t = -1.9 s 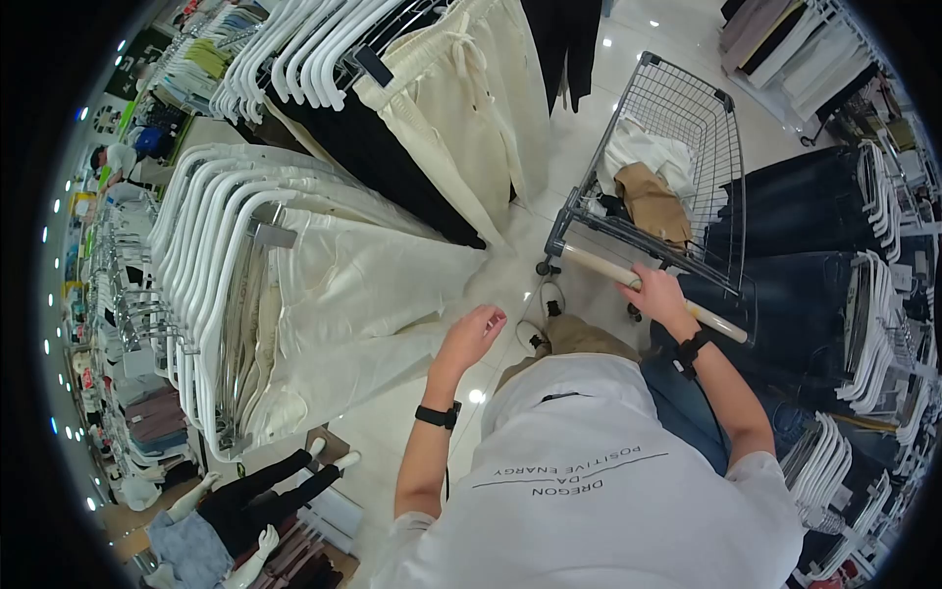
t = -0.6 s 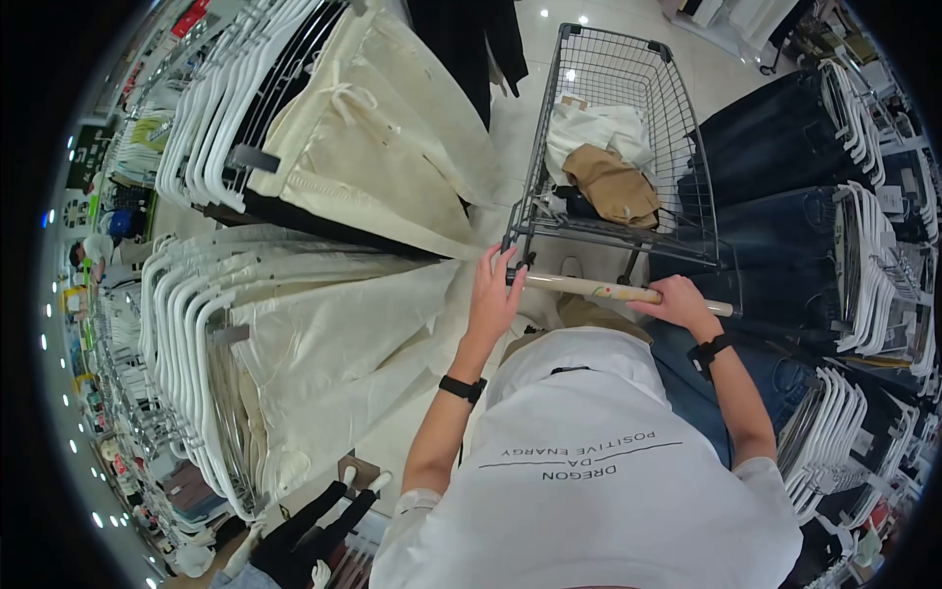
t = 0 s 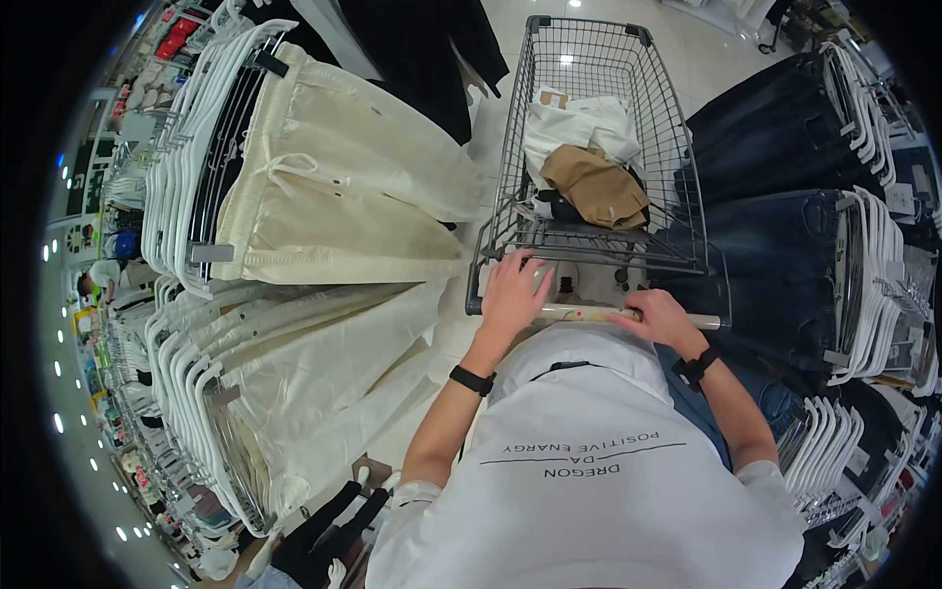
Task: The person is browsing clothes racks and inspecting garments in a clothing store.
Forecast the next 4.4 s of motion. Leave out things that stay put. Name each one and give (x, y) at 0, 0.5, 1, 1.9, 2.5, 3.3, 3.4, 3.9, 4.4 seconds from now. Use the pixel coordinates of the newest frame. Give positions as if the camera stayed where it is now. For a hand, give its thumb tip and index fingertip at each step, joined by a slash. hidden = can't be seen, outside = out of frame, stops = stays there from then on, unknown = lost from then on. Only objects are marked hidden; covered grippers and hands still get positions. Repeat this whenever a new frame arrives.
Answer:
wire shopping cart: (595, 162) (596, 153) (596, 153) (594, 160) (593, 160) (596, 144) stops
left hand: (549, 275)/(542, 263) (553, 258)/(541, 257) (547, 247)/(538, 248) (529, 235)/(524, 233) (526, 232)/(518, 237) (516, 198)/(509, 214) (517, 197)/(510, 213) (514, 196)/(510, 213) (525, 199)/(520, 216)
right hand: (613, 319)/(639, 318) (611, 315)/(630, 313) (614, 297)/(623, 309) (606, 320)/(621, 306) (605, 318)/(619, 304) (599, 292)/(607, 274) (599, 290)/(608, 272) (597, 290)/(608, 272) (607, 286)/(622, 273)

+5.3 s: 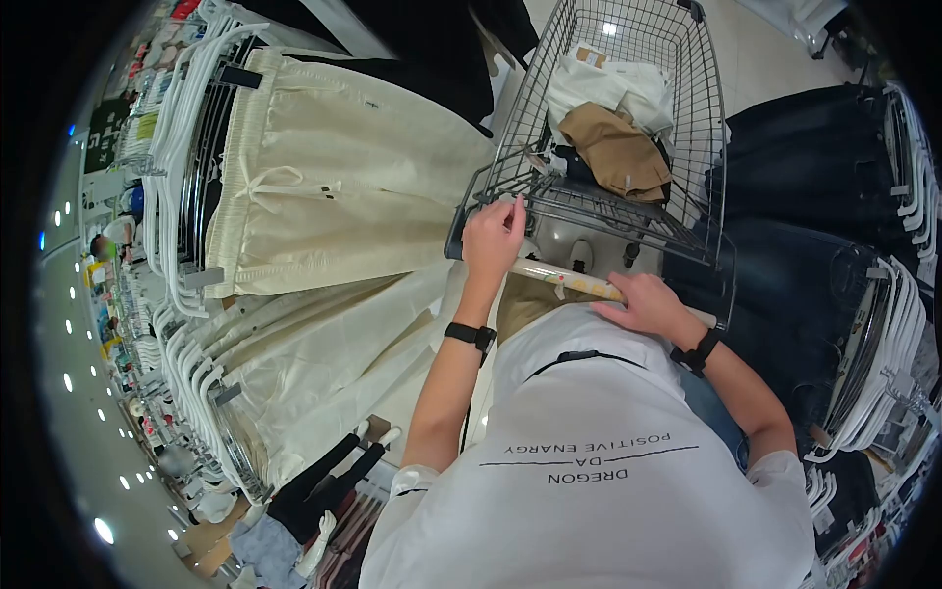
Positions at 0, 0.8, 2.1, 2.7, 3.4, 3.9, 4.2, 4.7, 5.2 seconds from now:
wire shopping cart: (614, 135) (597, 161) (526, 214) (511, 215) (488, 210) (500, 197) (500, 185) (500, 183) (516, 176)
black pants on white hanger: hidden hidden hidden (234, 293) (234, 293) (234, 293) (234, 293) (187, 258) (194, 259)
cream drawstring pants on white hanger: (341, 180) (341, 180) (321, 178) (336, 154) (318, 170) (319, 174) (312, 177) (300, 179) (304, 202)
black pants on white hanger: hidden hidden (209, 332) (209, 332) (186, 280) (180, 253) (179, 247) (192, 259) (199, 253)
left hand: (521, 202)/(513, 221) (539, 231)/(530, 247) (282, 307)/(260, 310) (277, 287)/(264, 278) (231, 287)/(204, 287) (234, 284)/(201, 287) (224, 284)/(194, 284) (232, 293)/(185, 301) (229, 308)/(197, 307)
right hand: (597, 310)/(616, 290) (612, 322)/(635, 308) (545, 328)/(553, 315) (533, 320)/(553, 320) (517, 313)/(541, 313) (514, 311)/(540, 309) (514, 304)/(539, 305) (522, 289)/(550, 289) (533, 271)/(568, 274)

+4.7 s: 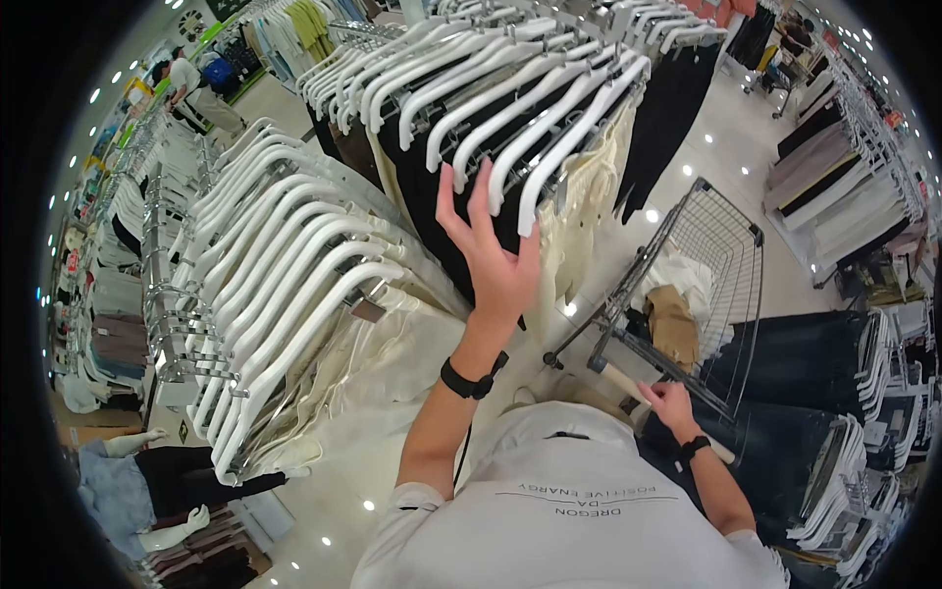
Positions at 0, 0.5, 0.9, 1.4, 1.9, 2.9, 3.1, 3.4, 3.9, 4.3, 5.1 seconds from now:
wire shopping cart: (683, 306) (693, 306) (700, 307) (698, 305) (698, 295) (707, 274) stops
black pants on white hanger: (497, 138) (498, 147) (503, 136) (503, 136) (503, 136) (503, 136) (524, 124) (521, 125) (553, 87) (590, 83) (716, 139)
cream drawstring pants on white hanger: (586, 199) (574, 216) (574, 216) (574, 216) (574, 216) (574, 216) (574, 216) (581, 208) (588, 206) (596, 211) (608, 221)
black pants on white hanger: (536, 150) (530, 152) (533, 144) (533, 144) (533, 144) (533, 144) (533, 144) (544, 134) (555, 130) (586, 133) (609, 139)
left hand: (530, 220)/(490, 164) (525, 228)/(483, 185) (529, 231)/(480, 185) (528, 232)/(479, 184) (543, 216)/(479, 168) (502, 189)/(472, 173) (501, 189)/(476, 153) (504, 185)/(512, 125) (500, 187)/(510, 130) (571, 150)/(533, 103) (573, 142)/(567, 113)
right hand: (643, 387)/(653, 397) (656, 377)/(667, 390) (667, 367)/(674, 381) (667, 361)/(675, 377) (665, 350)/(674, 361) (605, 55)/(601, 51) (609, 71)/(593, 63) (598, 82)/(579, 70) (619, 54)/(620, 49) (651, 68)/(650, 61) (749, 113)/(749, 113)

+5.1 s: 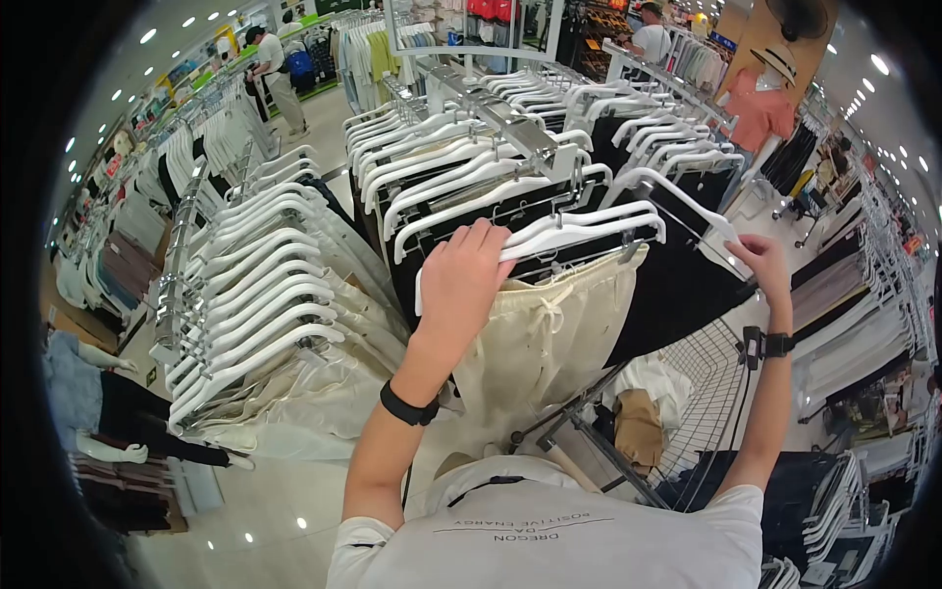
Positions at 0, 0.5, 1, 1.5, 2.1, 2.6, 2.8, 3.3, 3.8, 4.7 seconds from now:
black pants on white hanger: (680, 274) (736, 288) (761, 364) (734, 519) outside outside (473, 527) (407, 495) outside outside
cream drawstring pants on white hanger: (551, 336) (558, 323) (428, 484) stops
black pants on white hanger: (552, 265) (549, 246) (399, 340) stops
left hand: (509, 265)/(506, 238) (500, 255)/(501, 225) (574, 334)/(574, 284) (619, 504)/(619, 423) outside outside/(370, 588) (407, 566)/(401, 545) (397, 551)/(393, 542) outside outside
right hand: (731, 247)/(734, 246) (850, 302)/(858, 296) unknown

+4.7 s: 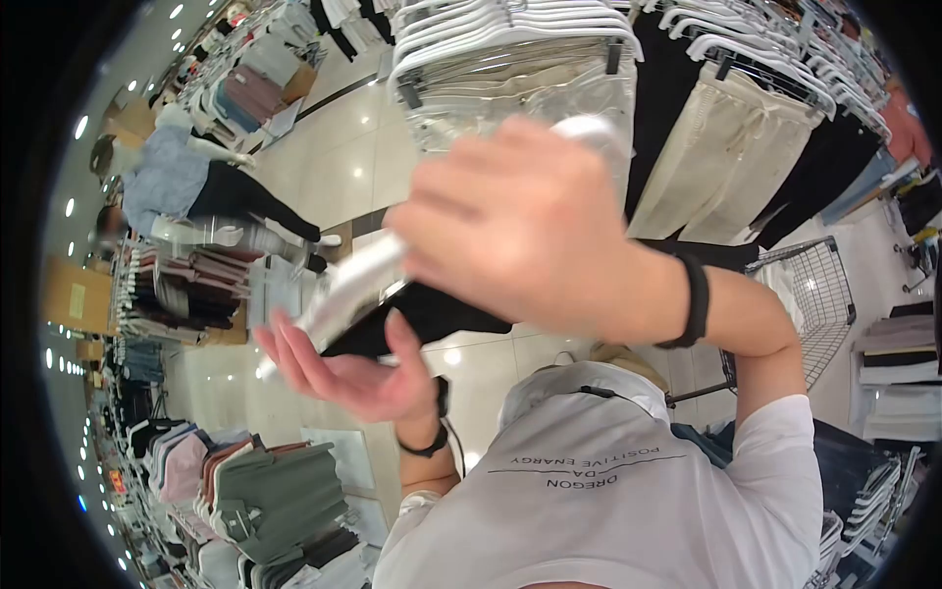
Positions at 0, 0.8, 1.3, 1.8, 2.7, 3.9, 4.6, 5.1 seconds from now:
black pants on white hanger: (424, 317) (400, 276) (497, 237) (536, 243) (642, 205) (776, 192) (771, 171) (772, 161)
left hand: (386, 309)/(306, 326) (250, 350)/(242, 355) (308, 295)/(288, 299) (327, 260)/(299, 257) (514, 186)/(476, 172) (714, 158)/(707, 136) (716, 139)/(708, 111) (730, 141)/(724, 107)
right hand: (436, 240)/(450, 226) (547, 311)/(549, 291) (551, 287)/(558, 242) (649, 243)/(646, 259) (674, 257)/(691, 240) (707, 252)/(714, 221) (726, 238)/(727, 205) (730, 189)/(736, 198)

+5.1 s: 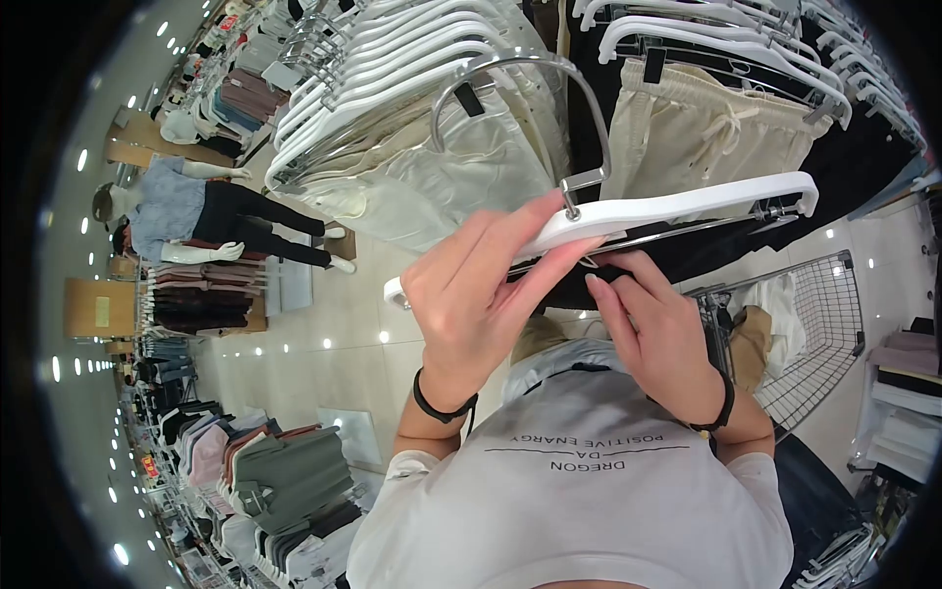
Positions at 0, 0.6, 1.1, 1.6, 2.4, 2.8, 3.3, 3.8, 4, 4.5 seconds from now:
black pants on white hanger: (670, 253) (687, 257) (704, 274) (676, 265) (694, 261) (677, 263) (603, 262) (508, 247) (455, 235) (394, 253)
left hand: (571, 241)/(546, 196) (599, 237)/(576, 208) (626, 241)/(609, 213) (631, 234)/(614, 210) (614, 248)/(596, 224) (600, 261)/(581, 239) (504, 230)/(461, 221) (320, 261)/(284, 268) (261, 289)/(239, 299) (206, 335)/(202, 342)
right hand: (591, 294)/(611, 297) (602, 305)/(616, 298) (621, 311)/(630, 293) (638, 285)/(670, 271) (638, 289)/(635, 262) (632, 291)/(635, 281) (655, 246)/(685, 210) (595, 288)/(607, 279) (593, 311)/(598, 298) (610, 314)/(615, 306)

